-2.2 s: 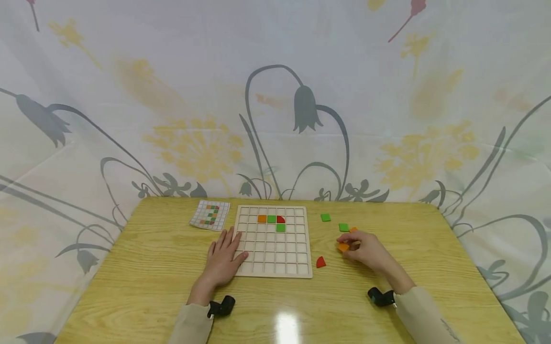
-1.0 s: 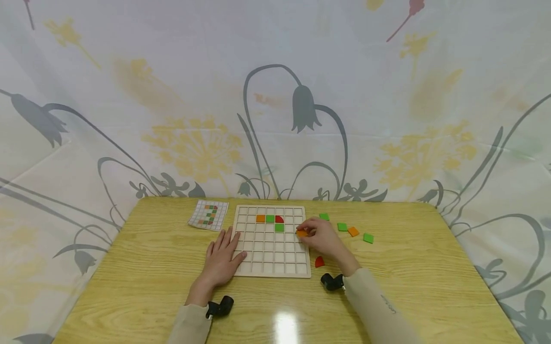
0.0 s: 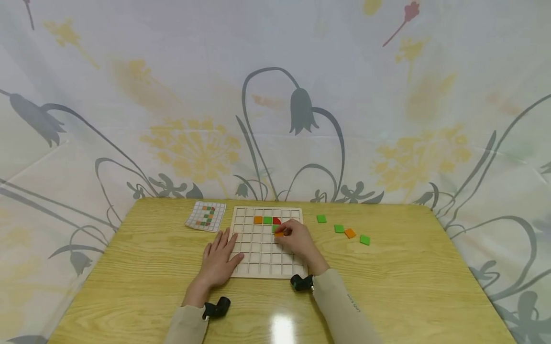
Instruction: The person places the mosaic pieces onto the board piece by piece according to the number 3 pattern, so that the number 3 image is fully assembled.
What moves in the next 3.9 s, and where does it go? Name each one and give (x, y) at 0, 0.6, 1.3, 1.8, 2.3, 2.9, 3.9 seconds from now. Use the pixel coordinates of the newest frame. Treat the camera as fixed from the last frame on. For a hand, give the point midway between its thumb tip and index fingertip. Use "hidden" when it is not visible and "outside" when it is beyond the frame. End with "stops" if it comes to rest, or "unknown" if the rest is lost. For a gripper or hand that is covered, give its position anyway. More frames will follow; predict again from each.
right hand: (277, 236) (278, 236) (279, 237) (280, 235) (297, 224) (357, 229) (368, 236)

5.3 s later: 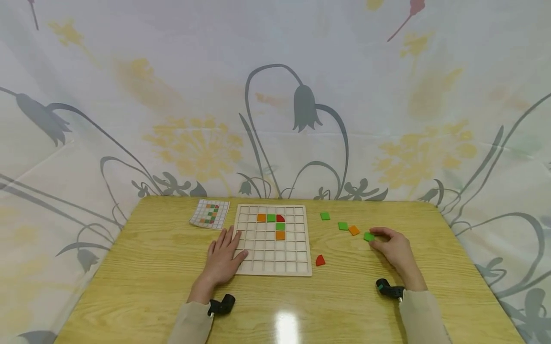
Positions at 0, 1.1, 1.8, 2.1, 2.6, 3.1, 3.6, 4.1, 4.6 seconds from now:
green square tile: (368, 237) (325, 225) (282, 232) (273, 234) stops
right hand: (371, 234) (328, 225) (285, 232) (276, 235) (272, 236) (274, 236) (277, 231) (286, 227) (309, 224)

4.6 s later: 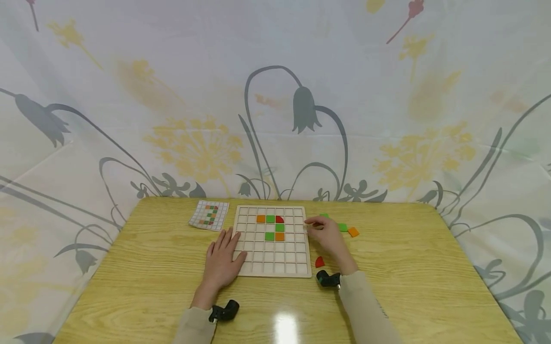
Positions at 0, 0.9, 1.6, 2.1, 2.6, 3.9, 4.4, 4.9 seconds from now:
green square tile: (325, 216) (325, 216) (324, 219) (325, 219) (315, 224) (279, 247) stops
right hand: (308, 225) (326, 218) (326, 218) (326, 217) (315, 224) (281, 248) (281, 247) (293, 235)

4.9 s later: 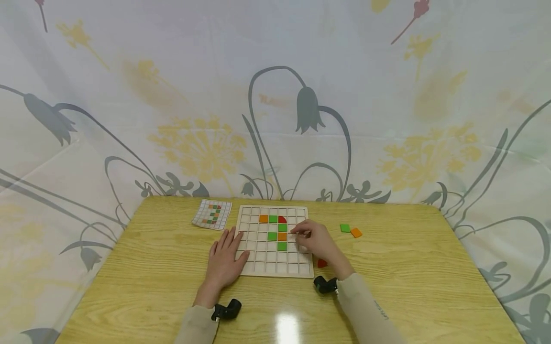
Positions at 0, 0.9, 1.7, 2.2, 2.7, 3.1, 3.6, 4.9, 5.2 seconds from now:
red quarter-circle tile: (322, 263) (322, 263) (322, 263) (322, 263) (323, 262) (326, 261) (330, 257) (289, 255) (282, 258)
right hand: (296, 235) (348, 230) (350, 237) (323, 258) (322, 261) (325, 263) (327, 259) (288, 257) (284, 261)

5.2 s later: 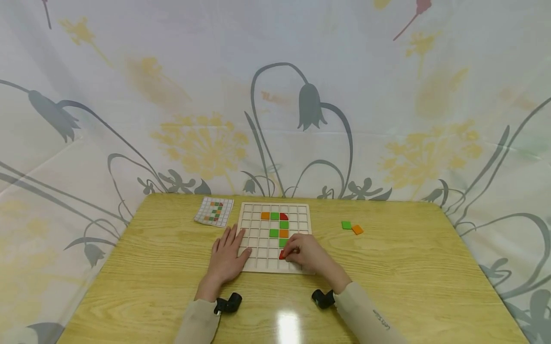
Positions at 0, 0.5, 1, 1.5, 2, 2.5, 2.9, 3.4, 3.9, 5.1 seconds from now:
green square tile: (346, 225) (346, 225) (346, 225) (346, 225) (346, 225) (346, 225) (346, 225) (348, 224) (345, 221) (276, 250)
right hand: (286, 258) (287, 253) (285, 252) (295, 243) (331, 224) (357, 217) (349, 223) (348, 223) (342, 220) (275, 250)

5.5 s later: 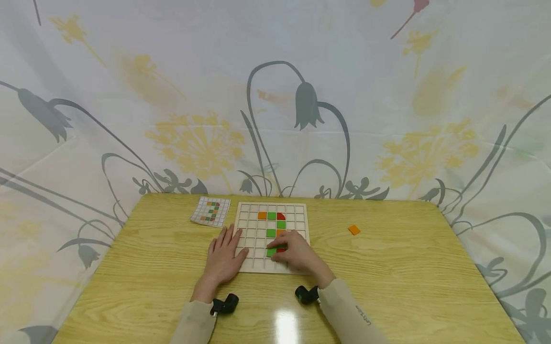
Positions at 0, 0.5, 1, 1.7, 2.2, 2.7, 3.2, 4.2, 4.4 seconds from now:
orange square tile: (356, 229) (356, 229) (356, 229) (356, 229) (353, 229) (353, 229) (354, 232) (310, 235) (297, 238)
right hand: (271, 252) (270, 252) (274, 249) (344, 222) (354, 227) (355, 228) (354, 230) (310, 236) (298, 239)

